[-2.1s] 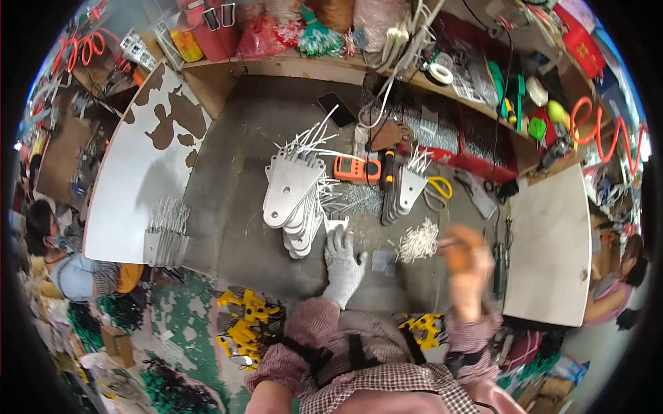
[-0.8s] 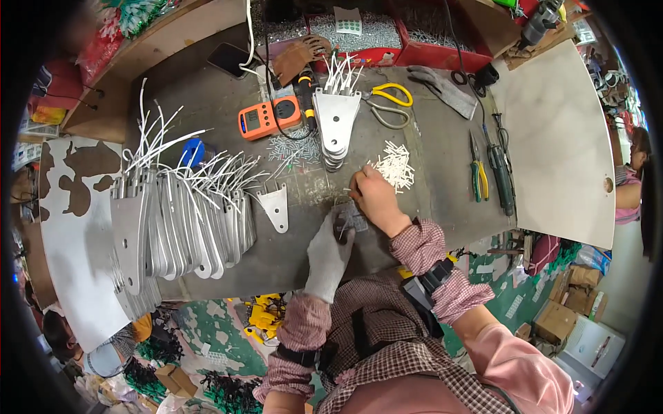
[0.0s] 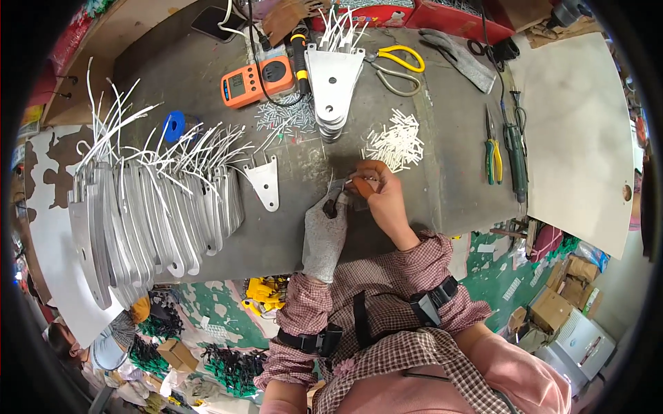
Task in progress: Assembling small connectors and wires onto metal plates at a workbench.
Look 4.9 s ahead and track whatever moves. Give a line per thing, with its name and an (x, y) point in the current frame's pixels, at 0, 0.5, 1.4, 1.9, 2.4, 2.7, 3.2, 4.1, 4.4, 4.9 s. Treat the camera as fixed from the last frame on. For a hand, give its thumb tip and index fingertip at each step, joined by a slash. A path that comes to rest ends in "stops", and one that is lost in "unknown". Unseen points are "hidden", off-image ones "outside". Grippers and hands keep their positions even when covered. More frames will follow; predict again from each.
small triangular metal plate with wires: hidden hidden (327, 228) (322, 239) (323, 238) (325, 237) (325, 236) (319, 226) (323, 237) (319, 241)
left hand: (345, 197)/(342, 189) (345, 197)/(341, 188) (340, 224)/(321, 198) (340, 234)/(311, 205) (336, 177)/(337, 177) (334, 186)/(332, 180) (328, 185)/(326, 180) (329, 217)/(308, 193) (340, 235)/(309, 209) (317, 205)/(285, 185)
right hand: (356, 180)/(357, 166) (355, 179)/(357, 159) (346, 215)/(342, 206) (342, 205)/(338, 199) (364, 166)/(368, 161) (342, 171)/(341, 159) (335, 168)/(338, 149) (331, 208)/(327, 199) (332, 208)/(328, 200) (352, 175)/(352, 160)

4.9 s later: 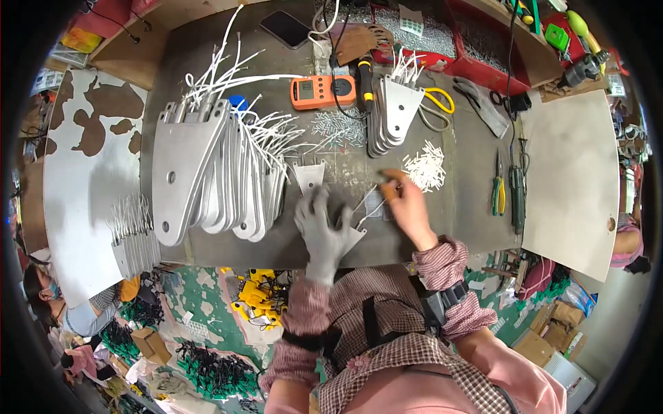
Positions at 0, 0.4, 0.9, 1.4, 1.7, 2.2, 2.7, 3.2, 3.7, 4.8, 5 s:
small triangular metal plate with wires: (310, 179) (327, 207) (344, 239) hidden hidden hidden (354, 232) (353, 237) (349, 240) (357, 237) (354, 237)
left hand: (347, 211)/(324, 188) (331, 211)/(316, 191) (365, 235)/(358, 215) (381, 201)/(379, 199) (372, 205)/(368, 200) (372, 204)/(366, 200) (361, 224)/(351, 203) (358, 232)/(342, 206) (359, 185)/(353, 182) (359, 194)/(357, 191) (355, 196)/(352, 190)
right hand: (382, 190)/(382, 177) (356, 207)/(349, 205) (408, 154)/(412, 155) (393, 167)/(401, 164) (383, 190)/(383, 185) (378, 188)/(382, 173) (365, 214)/(363, 202) (357, 222)/(354, 218) (387, 189)/(393, 185) (361, 179)/(362, 162) (357, 181)/(357, 163)

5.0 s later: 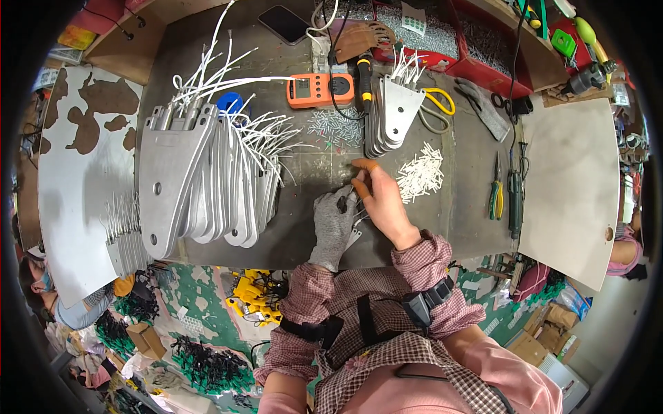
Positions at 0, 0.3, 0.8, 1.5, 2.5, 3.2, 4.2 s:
small triangular metal plate with wires: (352, 237) (354, 236) (346, 231) (354, 235) (413, 102) stops
left hand: (355, 196)/(353, 189) (356, 204)/(348, 186) (346, 218)/(322, 194) (364, 241)/(346, 205) (337, 176)/(332, 155) (320, 218)/(318, 205) (273, 276)/(279, 267)
right hand: (358, 181)/(358, 163) (358, 189)/(358, 174) (352, 216)/(350, 210) (422, 189)/(421, 175) (352, 182)/(350, 153) (344, 215)/(336, 196) (315, 285)/(310, 284)

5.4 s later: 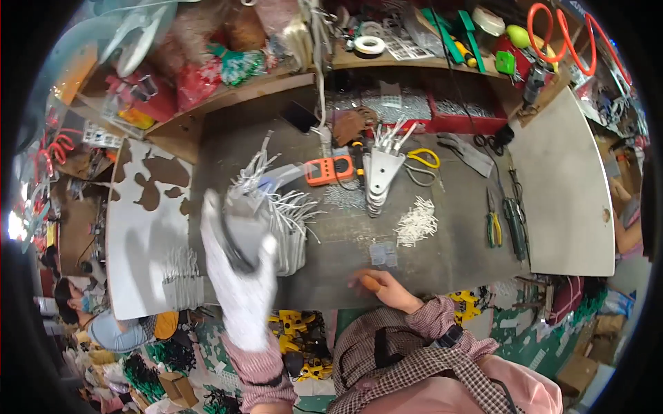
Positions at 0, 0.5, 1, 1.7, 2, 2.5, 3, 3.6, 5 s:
small triangular metal plate with wires: (243, 234) (366, 287) stops
left hand: (272, 234)/(211, 198) (372, 293)/(369, 275) (361, 170)/(360, 171) (357, 170)/(341, 150) (354, 168)/(342, 149) (342, 174)/(337, 159) (341, 166)/(325, 154) (357, 162)/(337, 143) (178, 296)/(164, 297)
right hand: (361, 280)/(350, 277) (381, 235)/(377, 230) (400, 157)/(401, 149) (379, 222)/(386, 204) (366, 217)/(377, 194) (363, 220)/(382, 198) (365, 223)/(378, 204) (361, 224)/(376, 212) (323, 330)/(312, 329)

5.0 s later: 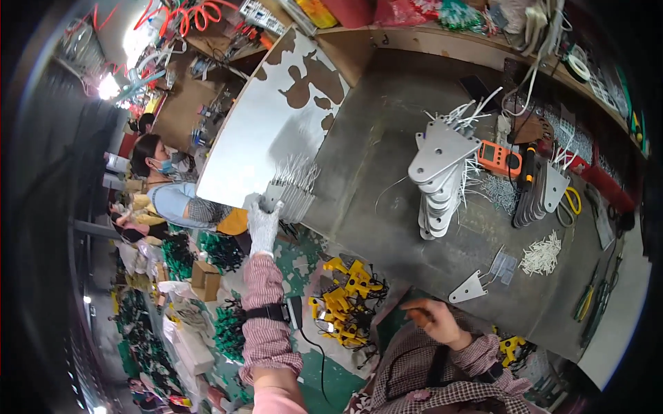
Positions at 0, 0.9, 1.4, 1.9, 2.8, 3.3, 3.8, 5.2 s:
thick bunch of small wired metal plates: (273, 197) (269, 198) (503, 254) (550, 189) (557, 184) stops
thin bunch of small wired metal plates: hidden hidden hidden hidden (286, 195) (283, 198) (290, 198) (471, 288)
left hand: (278, 204)/(260, 198) (277, 205)/(257, 195) (480, 283)/(472, 225) (541, 185)/(539, 180) (291, 196)/(285, 186) (295, 197)/(280, 191) (306, 201)/(282, 188) (476, 299)/(471, 259)
right hand: (415, 311)/(406, 305) (394, 311)/(386, 302) (484, 267)/(527, 230) (552, 183)/(563, 173) (409, 323)/(407, 319) (401, 311)/(399, 307) (404, 310)/(402, 306) (489, 263)/(486, 257)

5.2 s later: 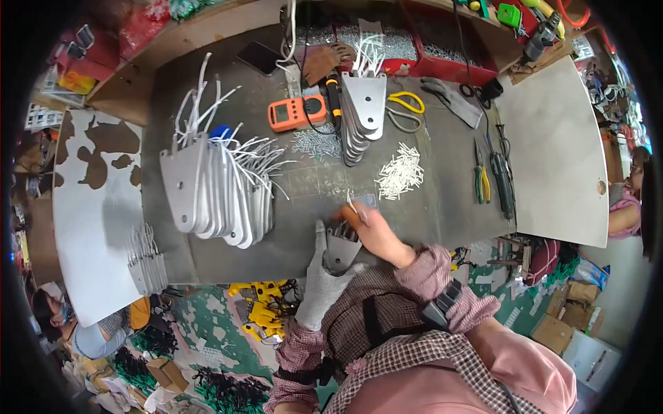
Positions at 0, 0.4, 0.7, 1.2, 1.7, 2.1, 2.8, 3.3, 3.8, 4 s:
thin bunch of small wired metal plates: (341, 252) (351, 244) (352, 232) (353, 239) (355, 247) hidden hidden hidden hidden hidden
left hand: (353, 259)/(323, 225) (354, 256)/(334, 223) (362, 222)/(348, 208) (369, 201)/(367, 197) (366, 199)/(365, 194) (363, 203)/(361, 198) (369, 204)/(366, 200) stops
right hand: (344, 217)/(338, 213) (380, 175)/(377, 182) (377, 189)/(382, 183) (380, 194)/(381, 190) (380, 196)/(380, 192) (374, 189)/(376, 177) (372, 190)/(373, 174) (369, 193)/(370, 186) (366, 198)/(366, 192) (365, 200)/(364, 193)

